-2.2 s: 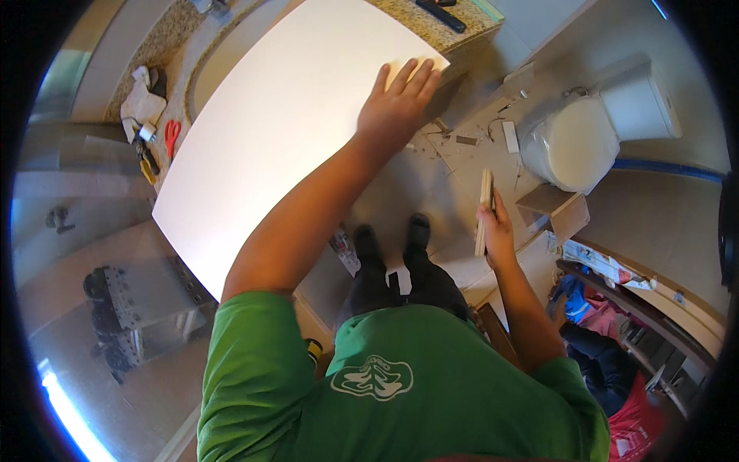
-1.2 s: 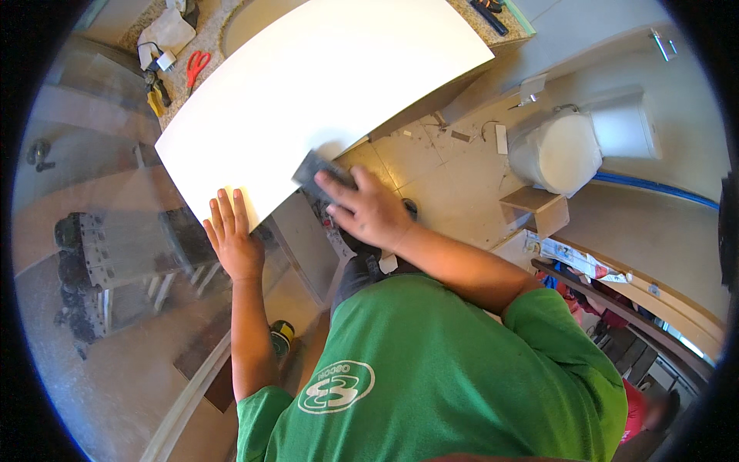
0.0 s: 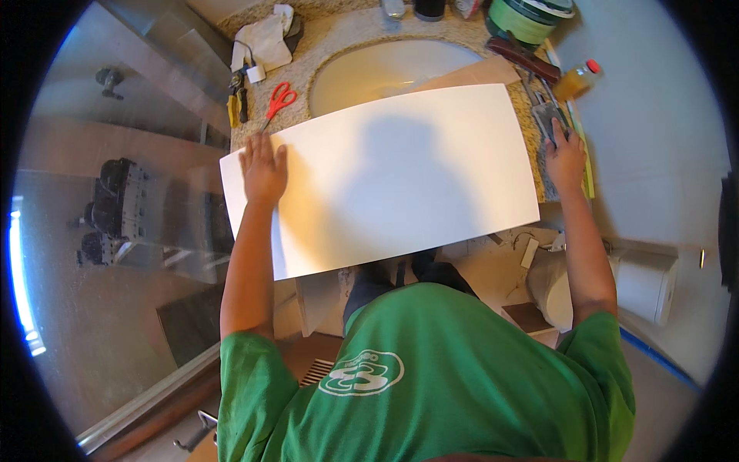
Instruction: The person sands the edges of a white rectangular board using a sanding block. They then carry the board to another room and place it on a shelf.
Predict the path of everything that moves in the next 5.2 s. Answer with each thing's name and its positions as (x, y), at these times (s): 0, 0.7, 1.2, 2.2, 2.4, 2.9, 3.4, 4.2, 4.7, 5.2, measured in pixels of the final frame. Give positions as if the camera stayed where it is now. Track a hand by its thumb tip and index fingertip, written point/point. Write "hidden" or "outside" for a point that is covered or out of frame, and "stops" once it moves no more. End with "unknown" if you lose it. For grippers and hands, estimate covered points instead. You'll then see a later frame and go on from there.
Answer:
white rectangular board: (387, 176) (367, 187) (364, 185) (390, 143) (383, 141) (363, 148) (367, 162) (347, 158) (399, 166) (433, 155)
left hand: (283, 147)/(264, 131) (371, 133)/(356, 106) (241, 189)/(225, 186) (149, 207)/(166, 198) (137, 203)/(151, 185) (133, 212)/(146, 183) (151, 167)/(152, 169) (495, 137)/(468, 117) (134, 199)/(129, 193) (126, 207)/(133, 199)
right hand: (549, 141)/(555, 118) (445, 178)/(444, 149) (506, 101)/(525, 94) (602, 73)/(578, 63) (623, 98)/(601, 82) (630, 115)/(607, 108) (629, 114)/(614, 120) (622, 115)/(608, 114) (542, 142)/(534, 139) (614, 111)/(594, 125)

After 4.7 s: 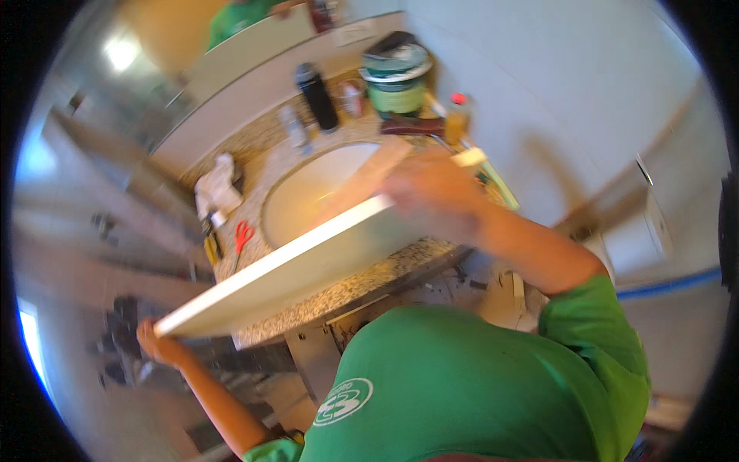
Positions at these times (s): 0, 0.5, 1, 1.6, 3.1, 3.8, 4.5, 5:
white rectangular board: (323, 263) (343, 247) (349, 248) (350, 251) (368, 240) (352, 243) stops
sanding block: hidden hidden hidden hidden (454, 182) (505, 135) (499, 140) (500, 133)
left hand: (150, 324)/(145, 320) (144, 330)/(149, 325) (147, 330)/(146, 330) (145, 333)/(146, 334) (419, 190)/(391, 176) stops
right hand: (392, 205)/(390, 205) (457, 135)/(454, 157) (476, 150)/(458, 147) (478, 170)/(457, 170) (455, 195)/(462, 165) (519, 163)/(509, 126) (512, 163)/(496, 128) (521, 152)/(505, 126)

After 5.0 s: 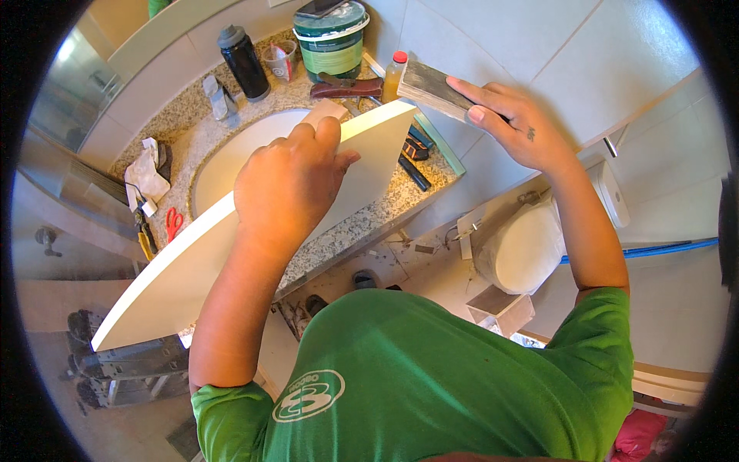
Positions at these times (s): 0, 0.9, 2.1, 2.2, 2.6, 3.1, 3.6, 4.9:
white rectangular board: (268, 231) (268, 229) (263, 234) (263, 233) (264, 230) (278, 225) (282, 226) (268, 228)
sanding block: (448, 94) (415, 75) (377, 63) (384, 66) (360, 75) (388, 71) (408, 74) (417, 92)
right hand: (474, 115)/(455, 85) (440, 92)/(418, 64) (397, 78)/(378, 58) (409, 80)/(389, 59) (392, 83)/(375, 62) (389, 93)/(393, 74) (412, 102)/(414, 71) (441, 118)/(424, 83)

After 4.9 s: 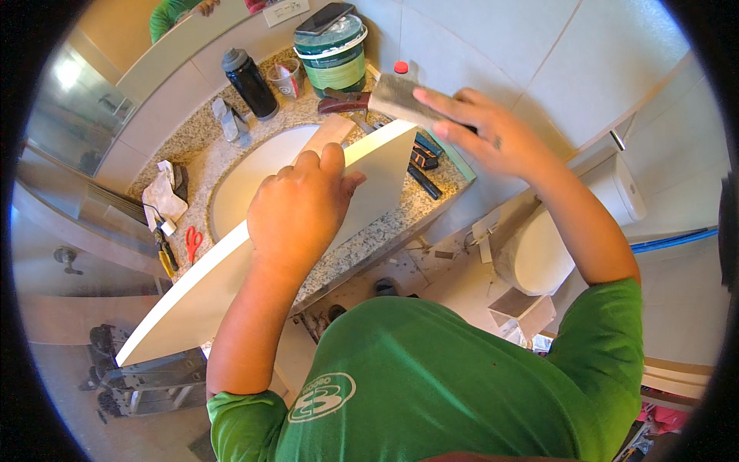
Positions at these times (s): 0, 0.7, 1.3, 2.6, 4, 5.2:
white rectangular board: (281, 246) (280, 246) (286, 246) (292, 242) (300, 239) (296, 238)
sanding block: (416, 104) (414, 90) (414, 104) (441, 133) (400, 97) (404, 118)
right hand: (441, 129)/(423, 95) (434, 112)/(415, 84) (437, 105)/(429, 95) (464, 129)/(432, 113) (420, 117)/(402, 96) (440, 145)/(408, 98)

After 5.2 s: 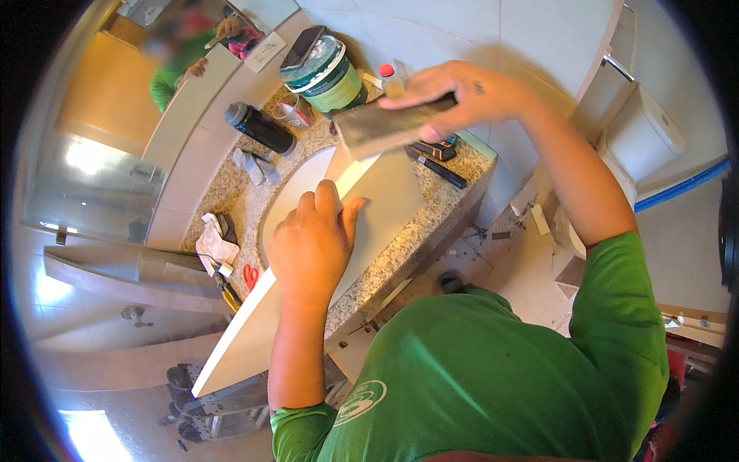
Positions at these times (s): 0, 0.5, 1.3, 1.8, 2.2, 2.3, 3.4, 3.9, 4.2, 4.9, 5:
white rectangular board: (318, 263) (316, 264) (305, 273) (295, 302) (276, 319) (276, 324) (326, 298) (296, 286) (421, 315) (490, 336) (500, 341)
sanding block: (390, 125) (391, 138) (425, 145) stops
left hand: (357, 204)/(326, 203) (360, 207)/(327, 207) (357, 196)/(330, 205) (342, 213)/(316, 222) (217, 352)/(217, 360) (201, 373)/(208, 377) (244, 369)/(241, 362) (175, 323)/(190, 297) (201, 282)/(225, 255) (413, 439)/(432, 383) (465, 420)/(478, 384)
right hand: (423, 144)/(380, 108) (421, 144)/(377, 112) (411, 131)/(403, 115) (342, 160)/(361, 156) (354, 158)/(377, 157) (357, 160)/(380, 158) (455, 154)/(444, 154) (596, 274)/(588, 247) (598, 360)/(588, 332) (550, 356)/(537, 354) (545, 365)/(533, 365)

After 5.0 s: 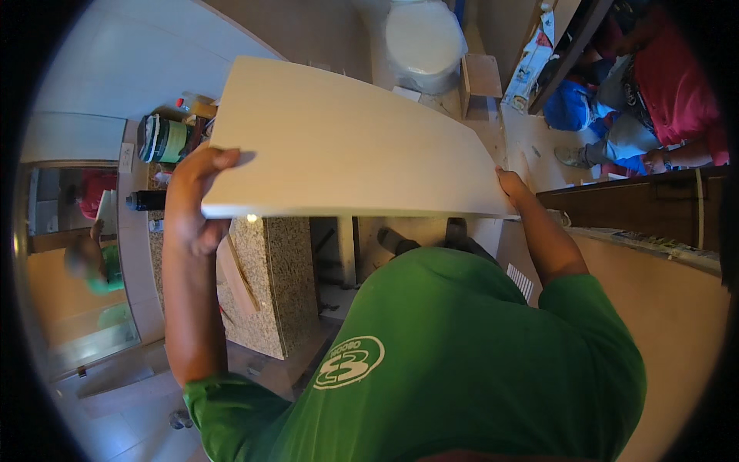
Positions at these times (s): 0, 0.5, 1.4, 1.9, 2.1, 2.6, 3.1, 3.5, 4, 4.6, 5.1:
white rectangular board: (364, 156) (422, 168) (420, 115) (443, 89) (442, 85) (453, 128) (420, 153) (471, 183) (492, 217) (482, 251) (476, 249)
left hand: (224, 159)/(238, 144) (332, 108)/(342, 114) (305, 96)/(328, 63) (282, 128)/(361, 24) (284, 123)/(381, 19) (425, 166)/(460, 112) (442, 177)/(447, 135) (409, 202)/(409, 187) (364, 211)/(365, 208) (350, 221)/(347, 222) (346, 219)/(339, 219)
right hand: (495, 165)/(490, 178) (512, 215)/(513, 225) (509, 190)/(505, 202) (496, 165)/(483, 155) (489, 164)/(475, 153) (488, 123)/(471, 106) (452, 121)/(457, 121) (503, 186)/(504, 182) (521, 225)/(530, 228) (505, 271)/(516, 267) (489, 268)/(501, 267)

